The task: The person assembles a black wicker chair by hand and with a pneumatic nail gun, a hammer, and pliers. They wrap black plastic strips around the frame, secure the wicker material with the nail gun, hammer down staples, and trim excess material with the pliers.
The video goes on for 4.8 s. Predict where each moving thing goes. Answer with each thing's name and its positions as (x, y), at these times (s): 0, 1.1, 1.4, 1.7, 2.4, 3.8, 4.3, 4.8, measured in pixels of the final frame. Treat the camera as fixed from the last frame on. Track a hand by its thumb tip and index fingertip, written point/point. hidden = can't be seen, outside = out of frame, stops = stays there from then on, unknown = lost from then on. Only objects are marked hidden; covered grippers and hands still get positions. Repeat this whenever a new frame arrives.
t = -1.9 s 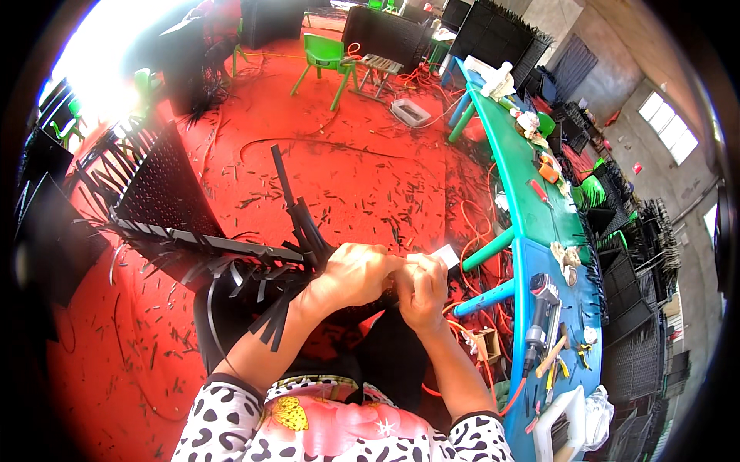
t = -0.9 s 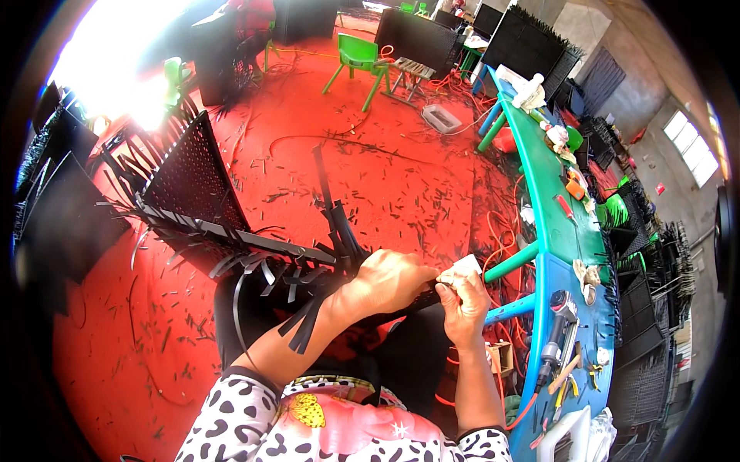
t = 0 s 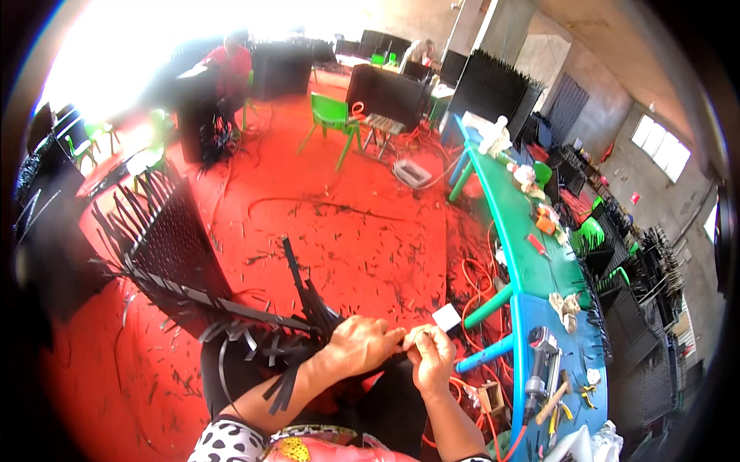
black wicker chair frame: (237, 310) (268, 325) (274, 319) (275, 317) (232, 310) (279, 314) (204, 344) (216, 332)
gray pneumatic nail gun: (541, 365) (541, 365) (541, 365) (541, 365) hidden (536, 348) (537, 366) (590, 354)
left hand: (396, 343)/(399, 329) (395, 349)/(380, 341) (394, 342)/(381, 336) (393, 341)/(384, 330) (393, 342)/(397, 331) (356, 305)/(362, 295) (365, 336)/(369, 322) (363, 319)/(364, 309)
right hand: (419, 329)/(416, 339) (405, 320)/(413, 324) (393, 302)/(405, 306) (386, 311)/(397, 315) (390, 320)/(396, 326) (528, 344)/(540, 342) (527, 363)/(536, 366) (589, 348)/(589, 347)

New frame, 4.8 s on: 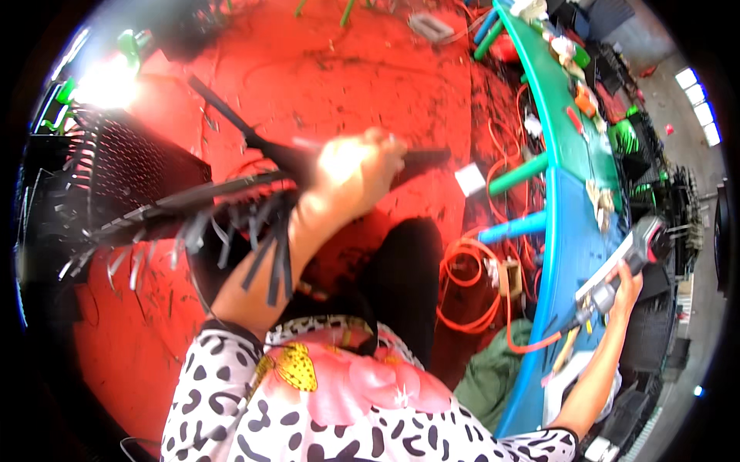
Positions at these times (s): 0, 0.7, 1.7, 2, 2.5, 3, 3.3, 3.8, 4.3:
black wicker chair frame: (220, 187) (233, 200) (244, 204) (247, 197) (250, 194) (270, 208) (256, 189) (234, 175) (225, 183)
gray pneumatic nail gun: (621, 263) (464, 251) (407, 252) (381, 255) (527, 264) (576, 270) (575, 277) stops
wooden-handled hammer: (567, 346) (567, 346) (567, 346) (567, 346) (567, 346) (567, 346) (567, 346) (593, 329) (457, 230)
left hand: (390, 158)/(392, 146) (392, 181)/(405, 167) (391, 182)/(403, 174) (394, 176)/(402, 165) (391, 176)/(391, 143) (358, 205)/(369, 154) (340, 174)/(347, 122) (368, 167)/(372, 119) (355, 135)/(370, 104)
right hand: (619, 257)/(619, 256) (480, 302)/(479, 287) (472, 292)/(466, 267) (475, 282)/(467, 242) (554, 256)/(550, 258) (559, 256)/(580, 254) (588, 284)/(601, 286) (599, 315)/(613, 316) (497, 251)/(506, 204)

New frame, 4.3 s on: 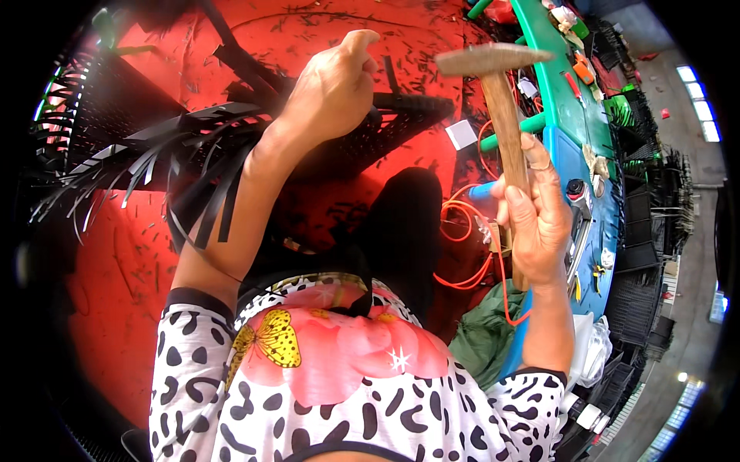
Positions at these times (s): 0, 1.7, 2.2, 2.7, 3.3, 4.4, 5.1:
black wicker chair frame: (208, 121) (274, 123) (230, 103) (208, 117) (211, 122) (203, 135) (199, 152)
wooden-handled hammer: (506, 133) (581, 261) stops
yellow-handled pliers: hidden (558, 283) (615, 240) (459, 112) (448, 113) (574, 300) (574, 300)
left hand: (355, 65)/(372, 35) (322, 57)/(334, 16) (371, 79)/(389, 28) (373, 102)/(402, 42) (371, 111)/(405, 52) (384, 65)/(382, 28) (400, 94)/(422, 72)
right hand: (509, 189)/(518, 141) (554, 285)/(576, 276) (604, 244)/(618, 235) (480, 141)/(476, 90) (483, 130)/(463, 89) (499, 172)/(512, 142) (407, 102)/(411, 108)

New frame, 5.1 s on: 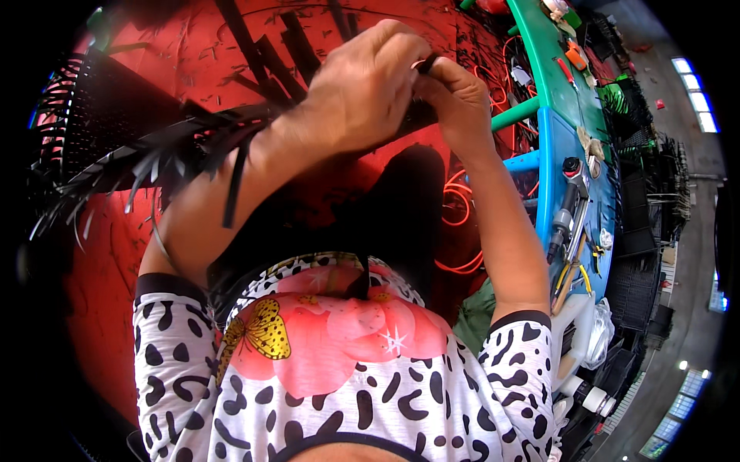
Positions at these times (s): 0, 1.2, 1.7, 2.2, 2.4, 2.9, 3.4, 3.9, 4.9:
black wicker chair frame: (208, 121) (212, 141) (217, 134) (214, 131) (214, 130) (214, 134) (212, 133) (211, 139) (217, 143)
left hand: (403, 66)/(424, 46) (390, 134)/(374, 118) (376, 134)/(397, 117) (374, 129)/(397, 113) (373, 128)/(396, 114) (363, 141)/(401, 114) (366, 143)/(403, 118) (371, 139)/(392, 115) (384, 140)/(373, 124)
right hand: (410, 76)/(413, 83) (411, 46)/(412, 64) (383, 78)/(400, 91) (407, 99)/(384, 84) (404, 90)/(391, 85) (395, 109)/(381, 105) (401, 125)/(386, 128) (398, 153)/(409, 128) (401, 121)/(400, 109)

